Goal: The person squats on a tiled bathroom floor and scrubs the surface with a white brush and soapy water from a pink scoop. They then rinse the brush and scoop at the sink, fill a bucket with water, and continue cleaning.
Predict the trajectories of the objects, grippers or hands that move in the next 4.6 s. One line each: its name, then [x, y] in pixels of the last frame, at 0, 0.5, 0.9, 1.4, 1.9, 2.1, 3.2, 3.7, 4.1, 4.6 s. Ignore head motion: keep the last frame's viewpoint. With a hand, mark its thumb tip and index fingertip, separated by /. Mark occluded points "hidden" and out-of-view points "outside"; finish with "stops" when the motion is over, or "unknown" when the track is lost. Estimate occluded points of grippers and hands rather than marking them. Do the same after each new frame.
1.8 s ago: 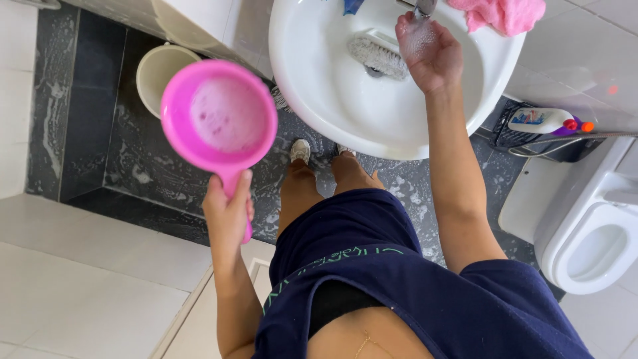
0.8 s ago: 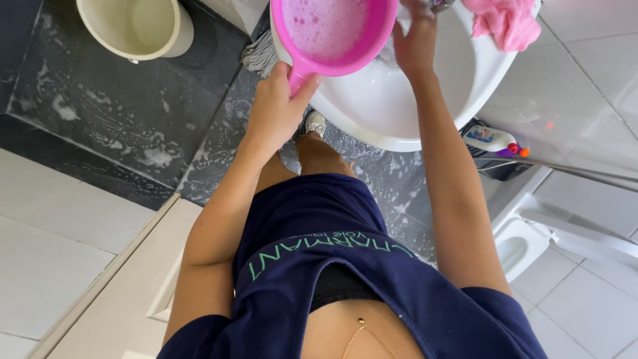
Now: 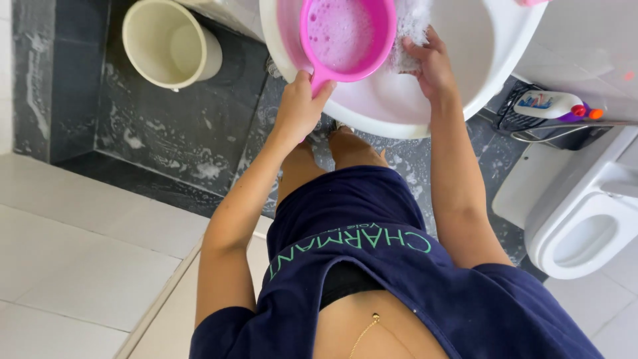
pink plastic scoop: [346, 35] [355, 5] [359, 2] stops
white scrub brush: [411, 35] [435, 12] [434, 5] [424, 13] [442, 2] outside [453, 14] [440, 27] [442, 22] [443, 4]
left hand: [333, 79]/[317, 81] [342, 50]/[330, 62] [341, 52]/[317, 35] [382, 36]/[368, 11] outside outside outside outside outside outside
right hand: [407, 36]/[411, 17] [435, 22]/[423, 21] [433, 19]/[420, 19] [427, 35]/[421, 14] [436, 25]/outside [440, 15]/outside [420, 20]/[413, 19] [416, 24]/[409, 25] [419, 19]/[412, 17] [431, 11]/outside

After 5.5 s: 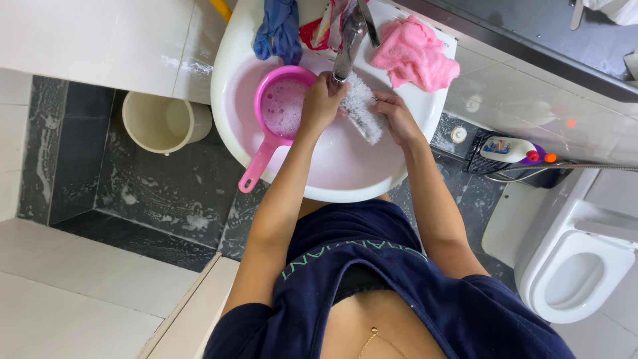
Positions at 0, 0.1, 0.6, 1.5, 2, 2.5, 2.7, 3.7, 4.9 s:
pink plastic scoop: [283, 108] [283, 108] [283, 108] [295, 107] [296, 111] [296, 110] [297, 111] [285, 112] [281, 125]
white scrub brush: [362, 108] [357, 108] [354, 102] [341, 107] [341, 110] [340, 107] [339, 101] [328, 84] [317, 82]
left hand: [349, 84]/[340, 80] [345, 84]/[338, 74] [332, 84]/[325, 67] [312, 137]/[303, 124] [313, 143]/[306, 131] [319, 154]/[305, 134] [306, 151]/[282, 132] [302, 149]/[299, 156] [295, 166]/[291, 170]
right hand: [372, 109]/[363, 94] [369, 111]/[361, 95] [366, 109]/[367, 96] [349, 126]/[351, 107] [349, 126]/[342, 108] [346, 122]/[343, 110] [348, 114]/[352, 102] [326, 115]/[337, 91] [307, 99]/[315, 62]

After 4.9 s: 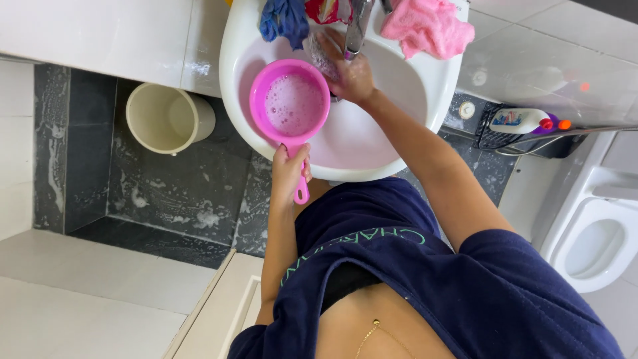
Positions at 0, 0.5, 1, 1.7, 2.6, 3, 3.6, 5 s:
pink plastic scoop: [290, 104] [296, 103] [296, 102] [293, 102] [275, 138] [215, 195] [214, 165] [197, 132]
white scrub brush: [323, 57] [338, 77] [362, 95] [344, 92] stops
left hand: [308, 145]/[304, 149] [311, 144]/[307, 149] [311, 144]/[308, 147] [308, 142]/[306, 145] [321, 192]/[306, 175] [281, 240]/[254, 222] [199, 329]/[198, 329] [208, 155]/[215, 150]
right hand: [314, 75]/[320, 33] [338, 97]/[334, 57] [358, 98]/[359, 70] [372, 2]/[376, 10] [329, 163]/[315, 172] [244, 225]/[240, 230] [226, 180]/[229, 180] [214, 150]/[214, 150]

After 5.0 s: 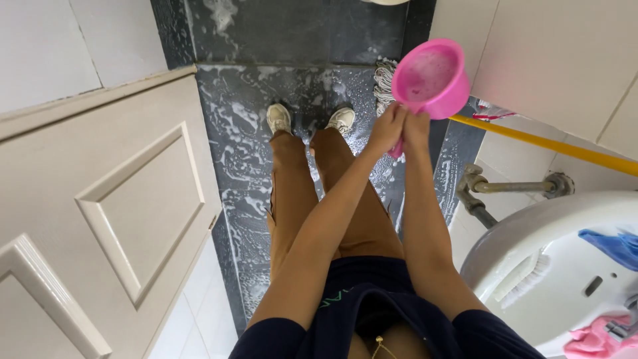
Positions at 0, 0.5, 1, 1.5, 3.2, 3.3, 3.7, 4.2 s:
pink plastic scoop: [431, 82] [426, 73] [431, 75] [407, 90] hidden outside outside outside
left hand: [404, 108]/[400, 103] [404, 112]/[403, 103] [411, 116]/[406, 100] [344, 158]/[340, 154] [234, 89]/[235, 90] [233, 87]/[235, 87] [235, 80]/[240, 81] [235, 79]/[240, 81]

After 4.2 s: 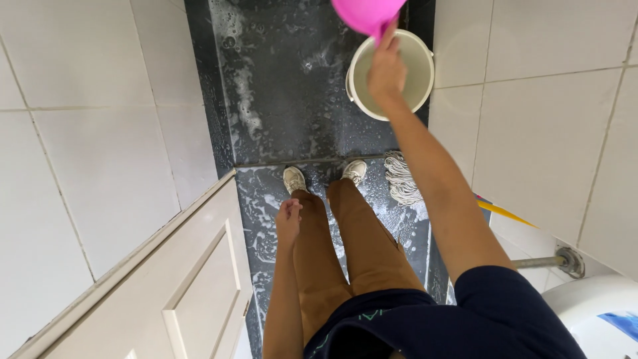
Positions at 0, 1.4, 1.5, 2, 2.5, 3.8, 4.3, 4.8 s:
pink plastic scoop: [369, 12] [500, 162] [500, 182] [503, 197] [504, 189] [501, 299] outside outside
left hand: [296, 202]/[298, 201] outside/[267, 357] outside outside/[267, 357] unknown
right hand: [381, 67]/[399, 18] [467, 185]/[468, 180] [472, 204]/[468, 202] [473, 214]/[470, 211] [471, 204]/[470, 201] [461, 339]/[459, 328] outside outside

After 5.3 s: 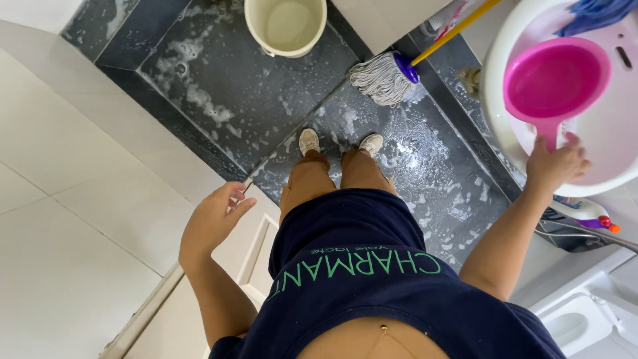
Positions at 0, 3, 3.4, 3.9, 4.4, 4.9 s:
pink plastic scoop: [555, 82] [503, 4] hidden hidden hidden hidden
cream plastic bucket: [285, 22] [285, 22] [285, 22] [285, 22] [271, 15] [236, 13]
left hand: [255, 201]/[246, 191] [222, 40]/[199, 28] [273, 94]/[266, 92] [253, 116]/[250, 114] [278, 121]/[275, 119] [295, 130]/[290, 127]
right hand: [538, 138]/[559, 134] outside [305, 25]/[309, 31] [284, 4]/[291, 0] [298, 55]/[296, 59] [217, 46]/[218, 47]

